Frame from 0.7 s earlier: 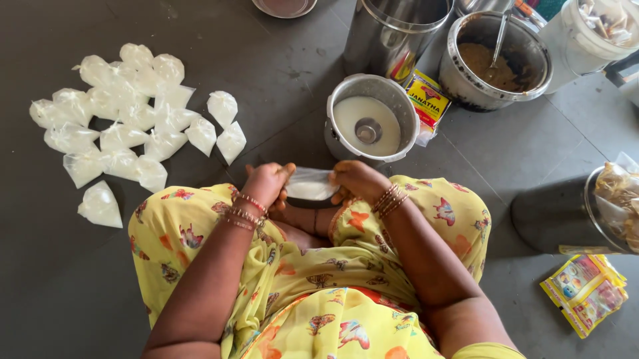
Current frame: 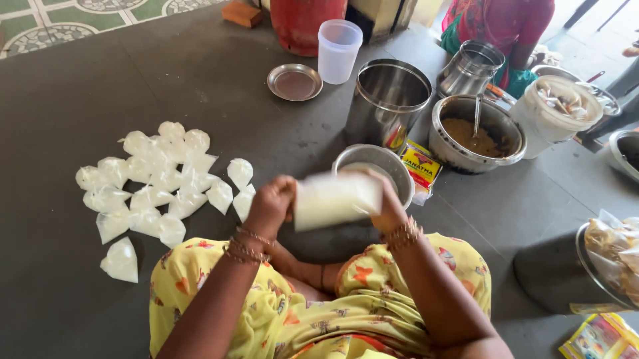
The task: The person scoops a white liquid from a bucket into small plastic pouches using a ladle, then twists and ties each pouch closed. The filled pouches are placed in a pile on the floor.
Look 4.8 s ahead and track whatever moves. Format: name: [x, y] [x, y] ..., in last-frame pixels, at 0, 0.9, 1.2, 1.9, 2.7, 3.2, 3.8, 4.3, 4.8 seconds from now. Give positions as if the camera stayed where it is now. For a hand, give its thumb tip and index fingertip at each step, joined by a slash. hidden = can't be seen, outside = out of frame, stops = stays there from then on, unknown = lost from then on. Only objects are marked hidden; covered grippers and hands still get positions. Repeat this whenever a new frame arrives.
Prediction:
small plastic pouch of white liquid: [334, 201] [321, 240] [321, 246] [332, 247] [330, 263] [341, 171] [320, 243] [317, 252] [316, 243]
left hand: [296, 186]/[300, 195] [308, 224]/[305, 230] [312, 231]/[308, 236] [328, 244]/[325, 239] [313, 255]/[306, 256] [302, 185]/[304, 191] [305, 239]/[298, 242] [315, 236]/[318, 245] [301, 235]/[299, 243]
right hand: [345, 183]/[344, 177] [340, 235]/[338, 233] [336, 249]/[335, 242] [340, 246]/[336, 224] [344, 264]/[352, 264] [354, 175]/[350, 172] [342, 243]/[341, 242] [328, 260]/[323, 254] [332, 238]/[333, 235]

